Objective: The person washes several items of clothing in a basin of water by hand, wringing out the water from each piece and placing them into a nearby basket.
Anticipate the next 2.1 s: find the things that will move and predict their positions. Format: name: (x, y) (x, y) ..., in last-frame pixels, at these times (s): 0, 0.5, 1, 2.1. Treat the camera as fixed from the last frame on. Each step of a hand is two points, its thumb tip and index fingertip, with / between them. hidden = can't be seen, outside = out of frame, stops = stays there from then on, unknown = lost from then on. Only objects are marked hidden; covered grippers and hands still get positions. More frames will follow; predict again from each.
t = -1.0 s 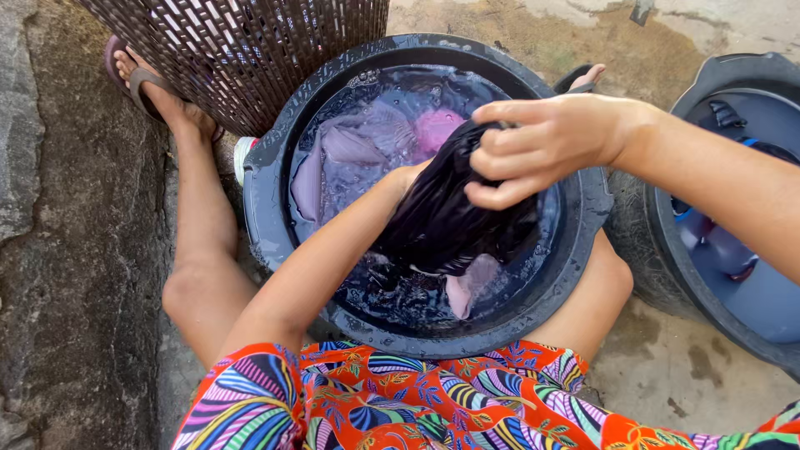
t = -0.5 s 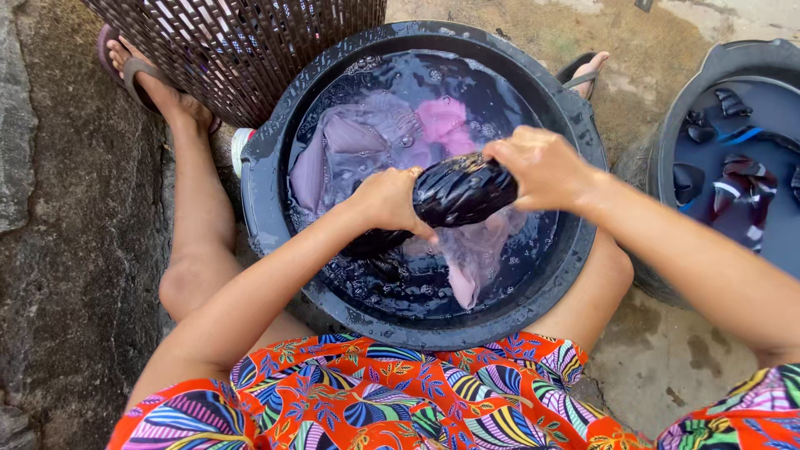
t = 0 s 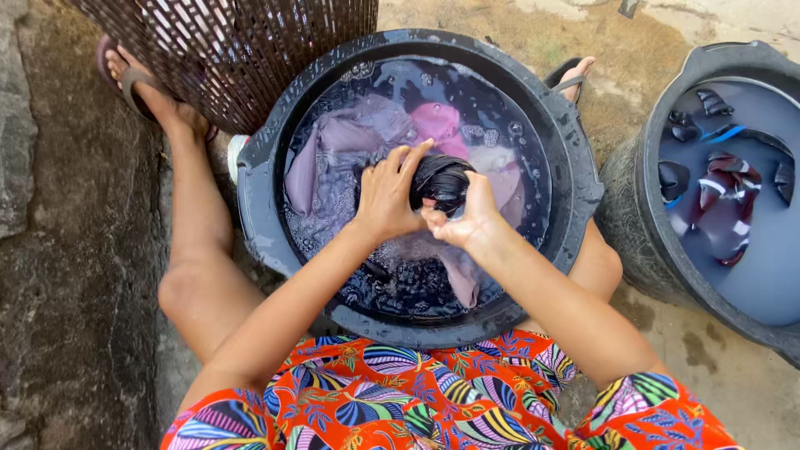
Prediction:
black wet garment: (440, 185) (438, 164) (398, 196) (425, 195)
left hand: (429, 205)/(427, 149) (421, 176)/(412, 139) (426, 196)/(435, 175) (408, 190)/(399, 136)
right hand: (459, 165)/(439, 177) (462, 181)/(473, 148) (460, 193)/(436, 187) (424, 236)/(426, 231)

